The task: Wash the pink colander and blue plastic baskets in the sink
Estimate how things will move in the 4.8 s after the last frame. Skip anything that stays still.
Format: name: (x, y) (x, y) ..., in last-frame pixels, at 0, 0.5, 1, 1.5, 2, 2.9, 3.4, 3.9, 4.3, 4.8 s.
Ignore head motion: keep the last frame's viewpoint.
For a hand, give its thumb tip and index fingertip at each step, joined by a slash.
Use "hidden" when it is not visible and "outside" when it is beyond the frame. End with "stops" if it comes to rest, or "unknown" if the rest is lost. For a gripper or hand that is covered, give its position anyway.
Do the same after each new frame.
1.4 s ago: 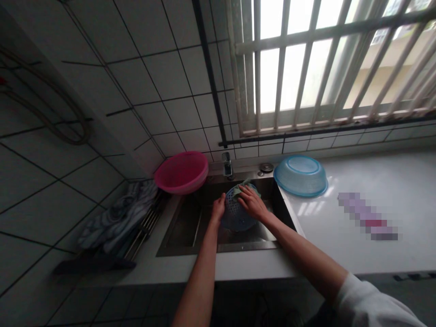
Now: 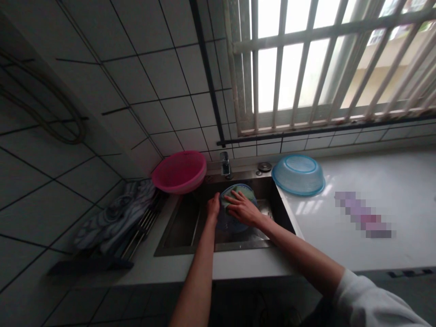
green dishcloth: (237, 195) (242, 191) (238, 191) (243, 187) (243, 190) (240, 193) (238, 192) (242, 189) (236, 193) (238, 192)
left hand: (218, 193)/(223, 200) (224, 191)/(228, 197) (223, 191)/(226, 198) (218, 189)/(222, 201) (223, 191)/(227, 200) (221, 191)/(225, 197) (223, 193)/(226, 191) (223, 190)/(225, 198) (222, 191)/(227, 197) (220, 194)/(226, 194)
right hand: (230, 212)/(227, 212) (235, 205)/(230, 202) (238, 199)/(235, 189) (244, 191)/(242, 182) (243, 195)/(239, 186) (231, 211)/(221, 206) (240, 198)/(237, 187) (245, 191)/(242, 182) (234, 207)/(225, 198) (240, 198)/(237, 188)

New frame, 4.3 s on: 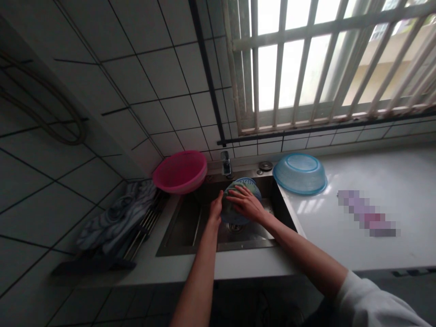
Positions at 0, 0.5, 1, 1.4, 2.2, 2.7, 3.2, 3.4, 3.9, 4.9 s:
green dishcloth: (237, 193) (239, 192) (238, 190) (240, 191) (241, 190) (239, 188) (238, 189) (237, 193) (244, 187) (240, 187)
right hand: (235, 206)/(226, 198) (241, 198)/(238, 188) (241, 195)/(237, 186) (233, 210)/(224, 204) (241, 195)/(238, 184) (242, 194)/(238, 185) (239, 200)/(232, 191) (241, 199)/(237, 188) (245, 192)/(244, 181) (239, 198)/(237, 186)

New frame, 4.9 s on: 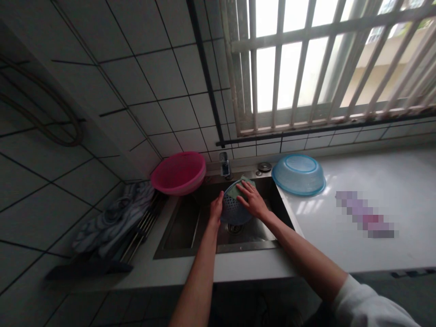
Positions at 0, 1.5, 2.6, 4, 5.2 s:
right hand: (238, 199)/(236, 186) (240, 196)/(241, 186) (226, 213)/(220, 205) (243, 192)/(240, 183) (231, 210)/(221, 202)

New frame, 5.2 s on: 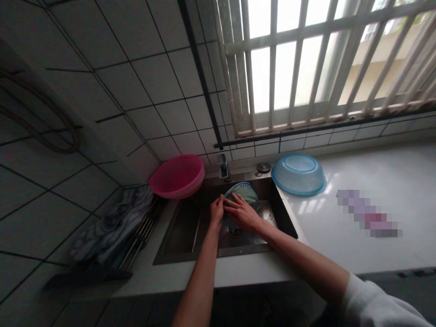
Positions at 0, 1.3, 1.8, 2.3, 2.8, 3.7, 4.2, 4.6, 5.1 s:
right hand: (231, 212)/(221, 205) (238, 201)/(234, 190) (232, 209)/(225, 199) (234, 208)/(226, 201) (232, 210)/(224, 201) (236, 204)/(230, 194) (236, 206)/(227, 198) (243, 196)/(237, 188) (232, 211)/(224, 203)

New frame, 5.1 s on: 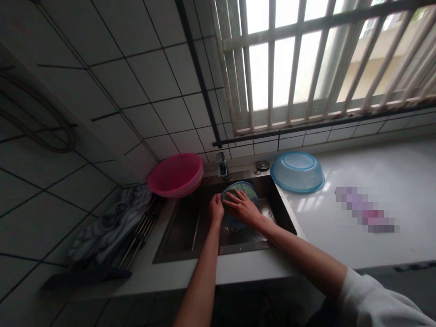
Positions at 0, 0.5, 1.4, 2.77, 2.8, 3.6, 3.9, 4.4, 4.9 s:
right hand: (231, 209)/(223, 201) (243, 194)/(240, 186) (236, 201)/(230, 192) (236, 203)/(229, 194) (234, 205)/(226, 198) (240, 197)/(235, 188) (232, 211)/(221, 205) (238, 199)/(235, 189) (241, 195)/(238, 184)

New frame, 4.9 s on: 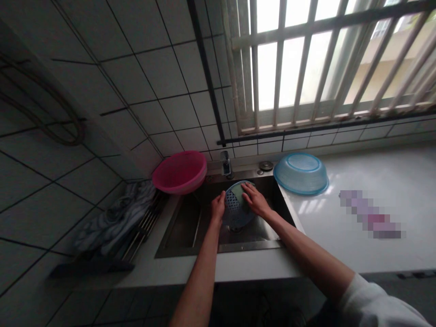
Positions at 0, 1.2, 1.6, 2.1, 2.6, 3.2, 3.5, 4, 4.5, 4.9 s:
left hand: (226, 190)/(228, 199) (227, 189)/(229, 199) (226, 190)/(229, 194) (226, 191)/(229, 200) (227, 189)/(230, 198) (227, 191)/(230, 195) (227, 190)/(231, 196) (229, 190)/(232, 191) (229, 189)/(231, 197) (228, 190)/(231, 193)
right hand: (244, 194)/(241, 184) (240, 199)/(237, 188) (240, 198)/(239, 187) (245, 192)/(244, 184) (237, 201)/(233, 191) (233, 207)/(227, 197) (244, 194)/(240, 184) (238, 199)/(234, 186) (237, 198)/(239, 186) (234, 207)/(226, 197)

